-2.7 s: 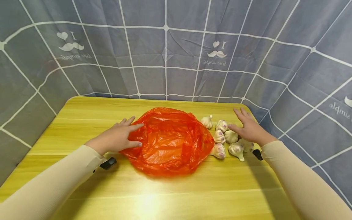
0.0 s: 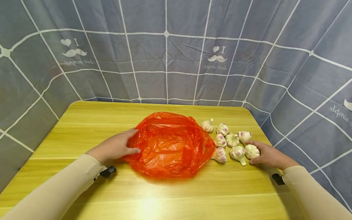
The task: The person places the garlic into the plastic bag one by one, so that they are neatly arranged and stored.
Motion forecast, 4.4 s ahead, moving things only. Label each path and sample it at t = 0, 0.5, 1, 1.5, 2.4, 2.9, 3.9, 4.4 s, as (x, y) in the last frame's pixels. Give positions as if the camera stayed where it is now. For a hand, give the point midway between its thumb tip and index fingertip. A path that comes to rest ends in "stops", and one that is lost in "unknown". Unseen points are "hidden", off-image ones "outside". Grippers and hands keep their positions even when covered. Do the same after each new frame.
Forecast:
white garlic bulb: (252, 152) (253, 151) (250, 141) (236, 134) (195, 128) (178, 128) (161, 133) (156, 135)
right hand: (245, 154) (245, 153) (243, 143) (230, 135) (189, 130) (171, 130) (155, 135) (150, 138)

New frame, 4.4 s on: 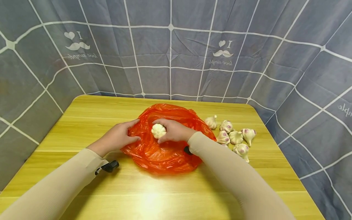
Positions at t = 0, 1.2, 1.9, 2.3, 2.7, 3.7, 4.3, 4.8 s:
white garlic bulb: (158, 131) (157, 136) stops
right hand: (153, 133) (150, 135) (151, 128) (159, 119) (173, 112) (204, 115) (210, 117) (208, 123)

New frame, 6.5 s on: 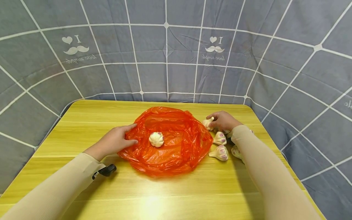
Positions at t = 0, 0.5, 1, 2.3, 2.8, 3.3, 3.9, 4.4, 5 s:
white garlic bulb with stem: (208, 124) (208, 124) (208, 124) (207, 114) (202, 109) (188, 116) (175, 127) (173, 132) (171, 134)
right hand: (206, 123) (206, 123) (207, 122) (206, 113) (201, 108) (187, 116) (175, 125) (171, 131) (169, 133)

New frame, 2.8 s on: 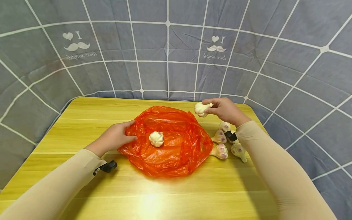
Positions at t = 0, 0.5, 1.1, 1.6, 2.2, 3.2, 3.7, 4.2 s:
white garlic bulb with stem: (202, 109) (188, 116) (175, 126) (172, 131) (170, 133) (168, 137) stops
right hand: (201, 108) (187, 115) (174, 124) (171, 130) (168, 132) (165, 136) stops

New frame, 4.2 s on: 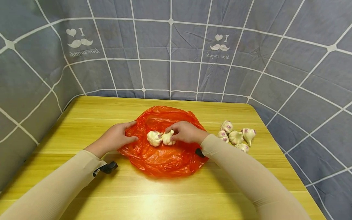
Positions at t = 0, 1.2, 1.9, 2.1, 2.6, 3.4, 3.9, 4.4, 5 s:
right hand: (165, 137) (167, 134) (177, 127) (183, 124) (205, 117) (234, 121) (240, 127) (243, 132) (242, 134)

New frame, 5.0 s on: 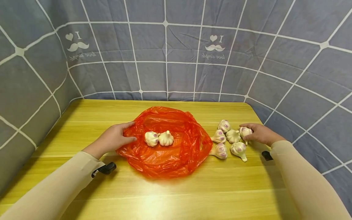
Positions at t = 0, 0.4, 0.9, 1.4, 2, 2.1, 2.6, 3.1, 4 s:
purple-streaked garlic bulb: (245, 133) (246, 133) (245, 133) (245, 133) (245, 133) (245, 133) (246, 132) (246, 122) (217, 116)
right hand: (239, 133) (240, 133) (239, 133) (239, 132) (239, 133) (239, 133) (240, 131) (241, 120) (212, 115)

